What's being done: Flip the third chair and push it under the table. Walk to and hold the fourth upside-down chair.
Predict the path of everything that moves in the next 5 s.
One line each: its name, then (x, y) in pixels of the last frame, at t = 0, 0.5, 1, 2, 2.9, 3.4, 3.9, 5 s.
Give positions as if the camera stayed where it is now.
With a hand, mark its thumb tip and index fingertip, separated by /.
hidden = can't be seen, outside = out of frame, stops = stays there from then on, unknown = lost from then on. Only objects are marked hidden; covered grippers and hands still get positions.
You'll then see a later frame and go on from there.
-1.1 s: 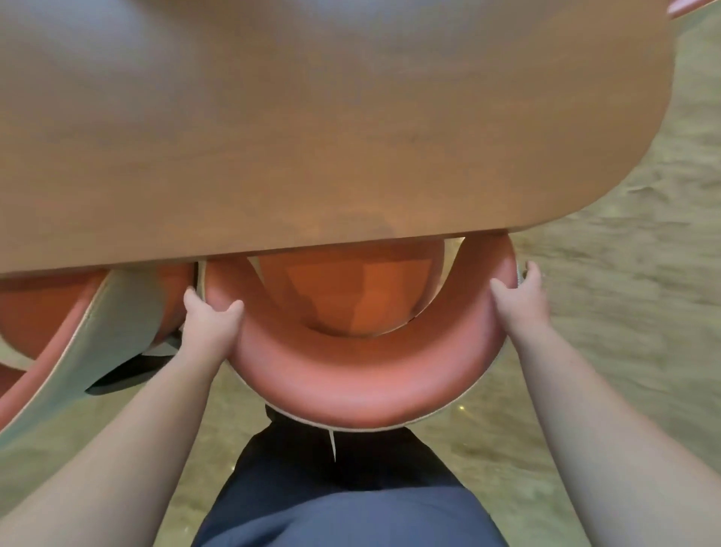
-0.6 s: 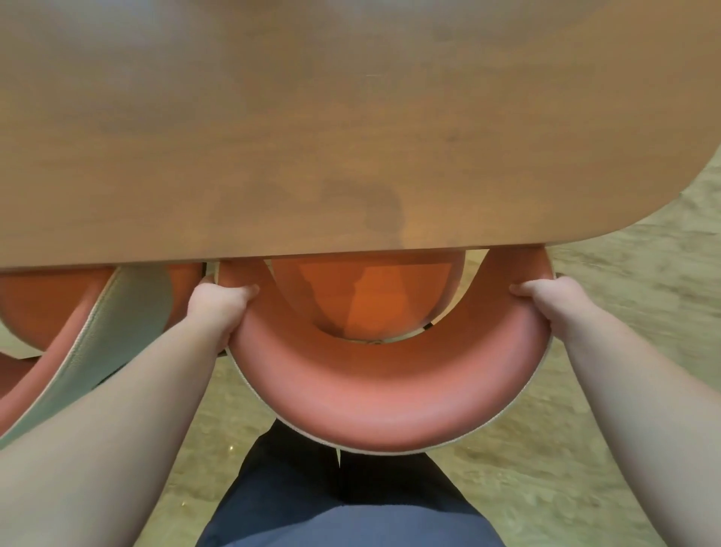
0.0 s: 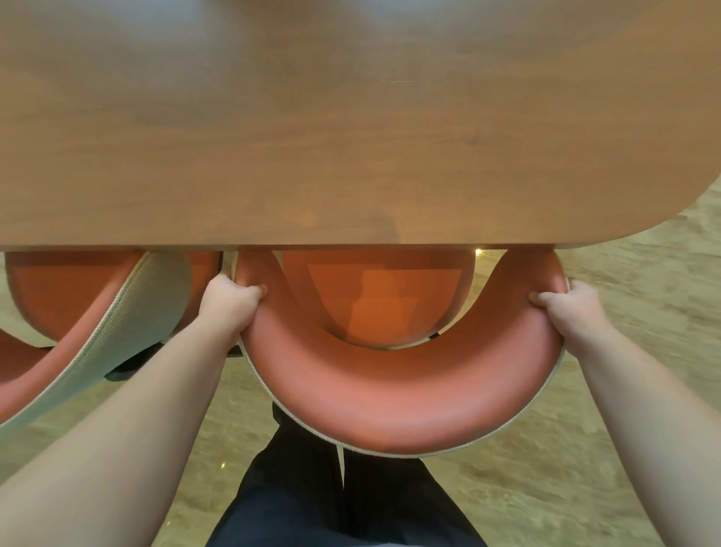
orange curved-back chair: (394, 354) (366, 358) (354, 353) (348, 353) (350, 350) (361, 336) stops
orange curved-back chair: (85, 327) (85, 327) (85, 327) (85, 327) (85, 327) (85, 327) (85, 327) (84, 343)
left hand: (262, 286)/(247, 282) (224, 295)/(209, 292) (213, 282)/(198, 281) (209, 278)/(191, 279) (233, 351)/(244, 344) (60, 395)/(82, 358) outside outside
right hand: (529, 297)/(542, 290) (492, 296)/(505, 290) (482, 292)/(495, 286) (469, 287)/(488, 286) (436, 353)/(448, 318) (354, 377)/(357, 332) (55, 401)/(77, 338) (47, 348)/(110, 313)

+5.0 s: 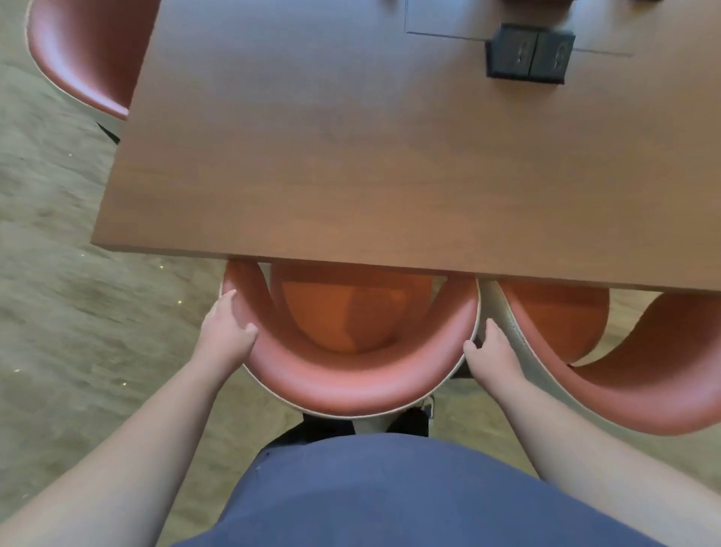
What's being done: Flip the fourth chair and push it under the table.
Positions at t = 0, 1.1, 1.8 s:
left hand: (248, 325)/(230, 293) (248, 281)/(232, 282) (240, 278)/(228, 281)
right hand: (469, 341)/(490, 320) (452, 306)/(463, 305) (454, 302)/(473, 305)

